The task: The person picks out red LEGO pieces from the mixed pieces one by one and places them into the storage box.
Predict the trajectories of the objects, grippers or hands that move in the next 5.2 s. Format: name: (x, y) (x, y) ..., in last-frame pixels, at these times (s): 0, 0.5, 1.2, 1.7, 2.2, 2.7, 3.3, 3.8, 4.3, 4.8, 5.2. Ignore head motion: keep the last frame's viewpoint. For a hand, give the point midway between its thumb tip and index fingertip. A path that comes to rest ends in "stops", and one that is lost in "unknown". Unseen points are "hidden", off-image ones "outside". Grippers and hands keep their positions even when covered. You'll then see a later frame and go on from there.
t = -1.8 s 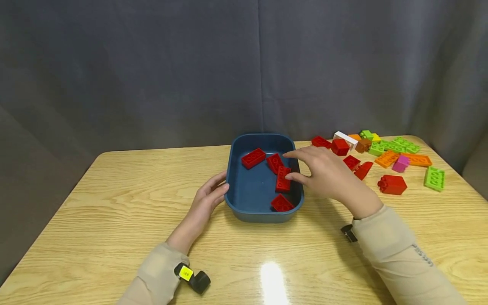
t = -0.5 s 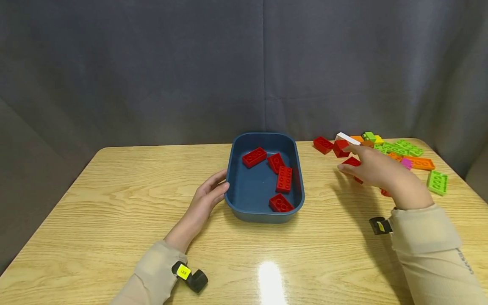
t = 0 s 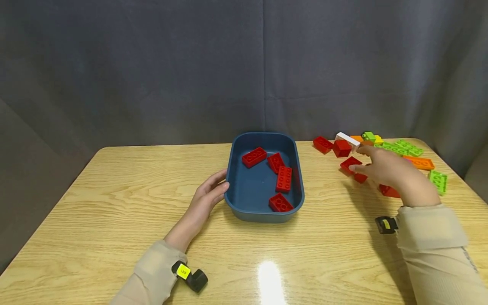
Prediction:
red curved LEGO brick: (361, 175) (361, 175) (363, 173) (362, 173) (361, 170) (352, 163) (339, 154) (325, 149) (311, 155) (294, 166) (284, 174)
right hand: (345, 160) (346, 164) (352, 174) (352, 173) (351, 168) (341, 163) (329, 154) (318, 150) (304, 158) (289, 167) (278, 175)

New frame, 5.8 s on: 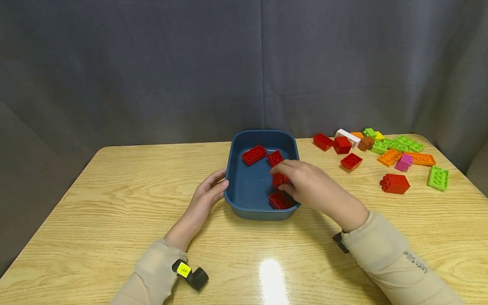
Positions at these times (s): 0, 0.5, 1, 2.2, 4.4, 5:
red curved LEGO brick: (280, 180) (278, 182) (280, 180) (252, 188) stops
right hand: (275, 181) (274, 184) (276, 181) (297, 166) (335, 159) (341, 161)

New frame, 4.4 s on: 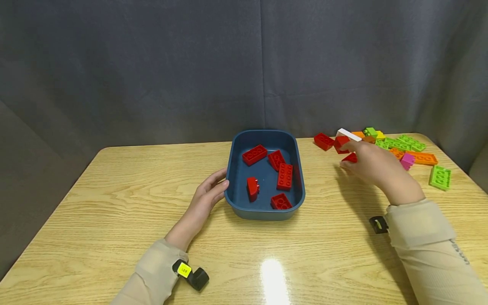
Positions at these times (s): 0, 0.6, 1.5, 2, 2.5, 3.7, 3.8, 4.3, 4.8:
red curved LEGO brick: (351, 159) (351, 159) (351, 161) (350, 163) (350, 164) (343, 161) (342, 161) (337, 156) (333, 153)
right hand: (335, 158) (342, 161) (341, 162) (338, 165) (339, 167) (333, 162) (332, 162) (329, 158) (326, 155)

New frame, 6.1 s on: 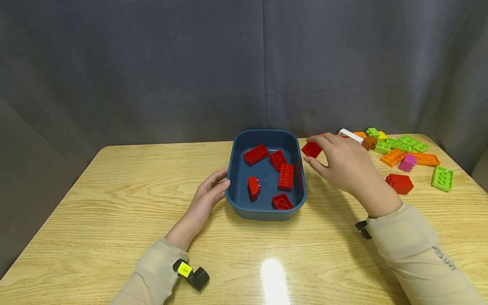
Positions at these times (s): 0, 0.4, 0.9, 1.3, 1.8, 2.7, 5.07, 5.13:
red curved LEGO brick: (312, 150) (304, 154) (292, 164) (284, 171) (279, 181) (266, 187) stops
right hand: (304, 152) (297, 156) (285, 163) (279, 172) (274, 184) (274, 185) (340, 150) unknown

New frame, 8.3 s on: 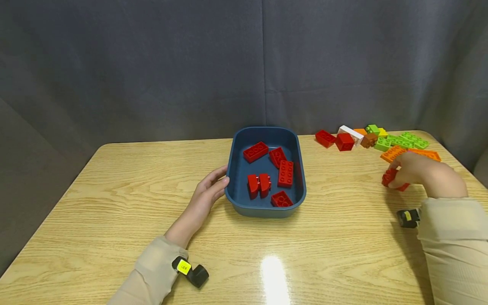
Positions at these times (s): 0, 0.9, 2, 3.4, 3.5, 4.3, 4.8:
tall red LEGO block: (395, 180) (376, 173) (351, 167) (336, 164) (334, 163) (322, 152) (313, 150)
right hand: (383, 179) (366, 171) (341, 164) (327, 163) (326, 162) (312, 152) (304, 151)

